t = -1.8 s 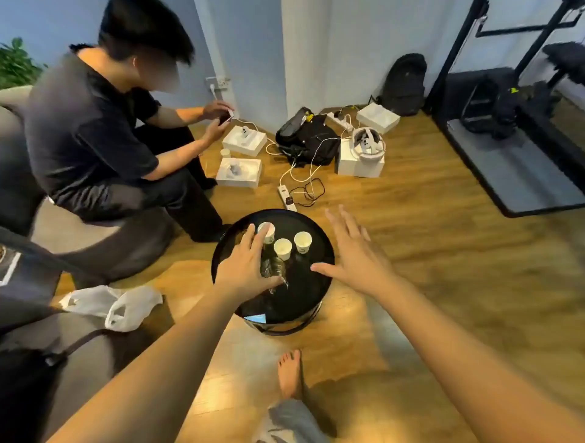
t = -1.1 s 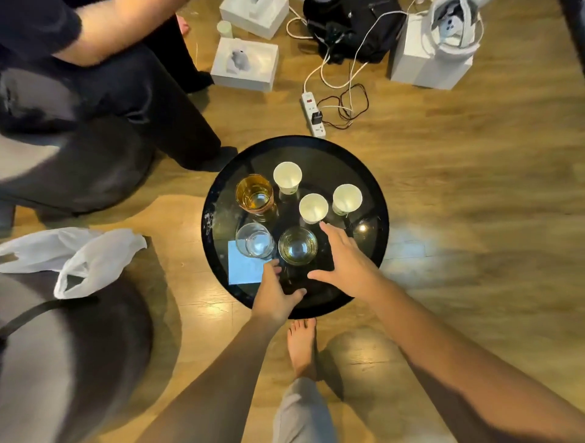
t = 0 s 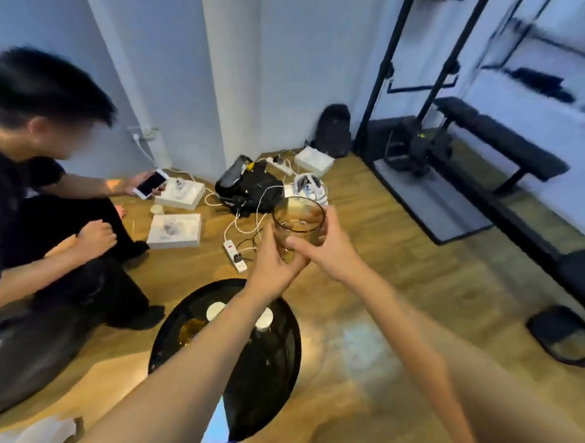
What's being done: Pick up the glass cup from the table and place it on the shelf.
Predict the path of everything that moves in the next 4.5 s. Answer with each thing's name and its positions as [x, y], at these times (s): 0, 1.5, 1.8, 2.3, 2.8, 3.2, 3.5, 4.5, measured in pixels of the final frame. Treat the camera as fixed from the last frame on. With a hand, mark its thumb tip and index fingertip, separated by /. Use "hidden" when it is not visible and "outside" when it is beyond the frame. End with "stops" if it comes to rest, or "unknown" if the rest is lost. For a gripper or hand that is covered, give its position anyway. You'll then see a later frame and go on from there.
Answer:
pale yellow-tinted glass cup: [299, 226] hidden hidden outside outside outside outside outside
left hand: [310, 253]/[291, 222] outside outside outside outside outside outside outside

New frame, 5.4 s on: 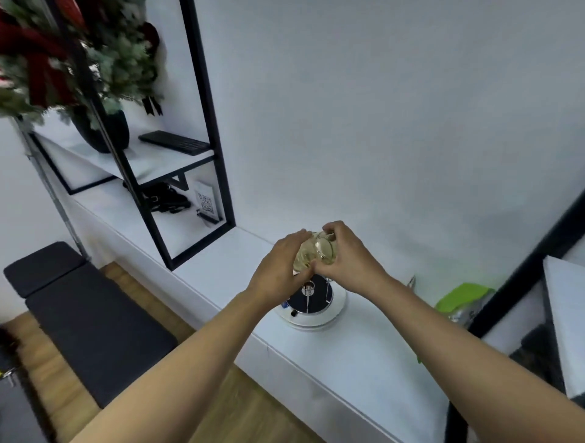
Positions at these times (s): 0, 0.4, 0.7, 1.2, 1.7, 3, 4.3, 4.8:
pale yellow-tinted glass cup: [315, 251] [305, 255] [304, 272] [306, 285] [309, 286] [294, 254] hidden hidden
left hand: [312, 266]/[308, 232] [306, 271]/[308, 251] [298, 287]/[307, 265] [304, 285]/[306, 279] [304, 284]/[306, 284] [286, 113]/[283, 94] unknown
right hand: [313, 265]/[323, 230] [303, 269]/[312, 246] [303, 282]/[310, 260] [303, 294]/[309, 276] [301, 296]/[315, 273] [301, 127]/[309, 112] unknown

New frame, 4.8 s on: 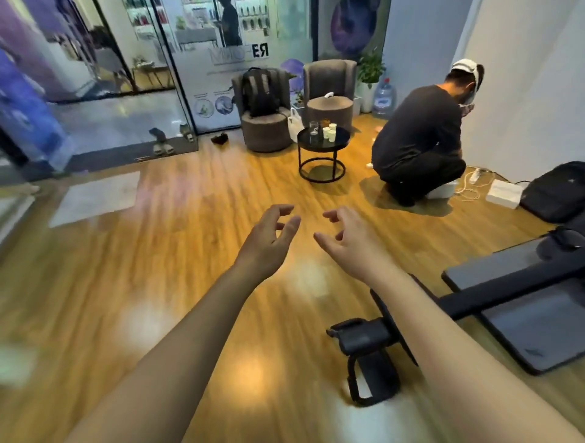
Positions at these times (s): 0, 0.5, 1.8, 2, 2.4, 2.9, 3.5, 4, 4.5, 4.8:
clear glass cup: [314, 130] [314, 130] [314, 130] [314, 130] [314, 130] [314, 130] [314, 130] [315, 130] [316, 117] [325, 90]
left hand: [295, 214]/[292, 205] [259, 160]/[252, 151] [286, 98]/[282, 85] [289, 94]/[285, 83] [297, 91]/[293, 84] [305, 98]/[302, 93] [310, 118]/[308, 115] [313, 128]/[313, 126] [315, 113]/[316, 111] [322, 88]/[323, 85]
right hand: [313, 232]/[322, 213] [274, 163]/[282, 148] [288, 90]/[295, 83] [292, 88]/[298, 81] [300, 81]/[306, 78] [309, 90]/[315, 88] [311, 113]/[317, 110] [311, 127]/[318, 124] [313, 114]/[320, 110] [319, 84]/[329, 84]

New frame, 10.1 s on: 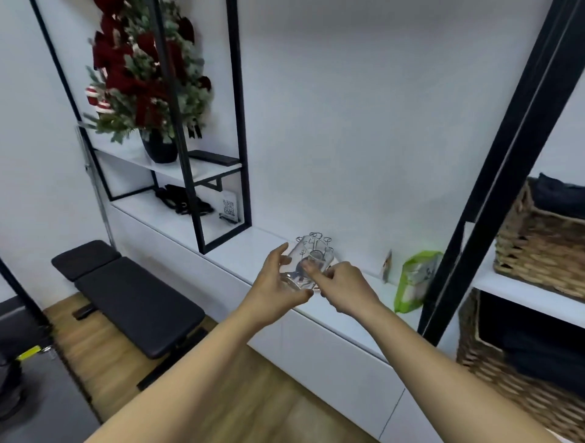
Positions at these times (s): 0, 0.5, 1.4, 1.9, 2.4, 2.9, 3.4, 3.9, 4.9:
clear glass cup: [308, 261] [292, 200] [295, 222] [297, 238] [299, 245] [291, 238] [291, 238] [291, 238] hidden
left hand: [310, 292]/[289, 243] [293, 213]/[283, 192] [298, 235]/[300, 223] [298, 251]/[302, 241] [296, 259]/[300, 248] [298, 242]/[300, 240] [313, 148]/[313, 127] [333, 158]/[337, 140] unknown
right hand: [304, 261]/[326, 291] [300, 204]/[306, 202] [304, 224]/[302, 228] [304, 239]/[302, 245] [301, 247]/[300, 249] [301, 233]/[302, 235] [313, 153]/[324, 138] [337, 164]/[351, 148] unknown

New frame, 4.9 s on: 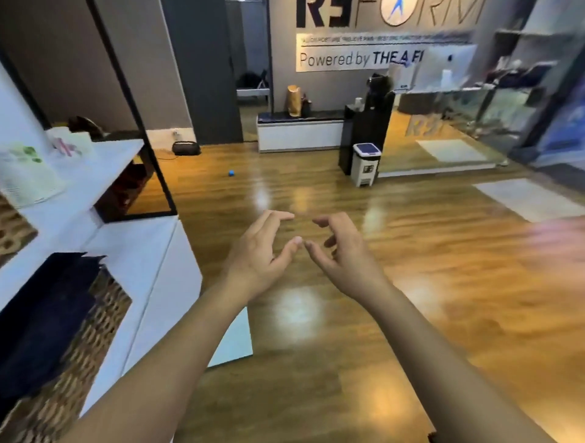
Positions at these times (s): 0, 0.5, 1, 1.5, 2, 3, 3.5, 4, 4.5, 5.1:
left hand: [298, 236]/[294, 216] [414, 179]/[414, 173] [557, 212]/[566, 205] outside outside outside outside outside outside outside
right hand: [308, 243]/[315, 221] [426, 194]/[439, 184] [571, 220]/outside outside outside outside outside outside outside outside

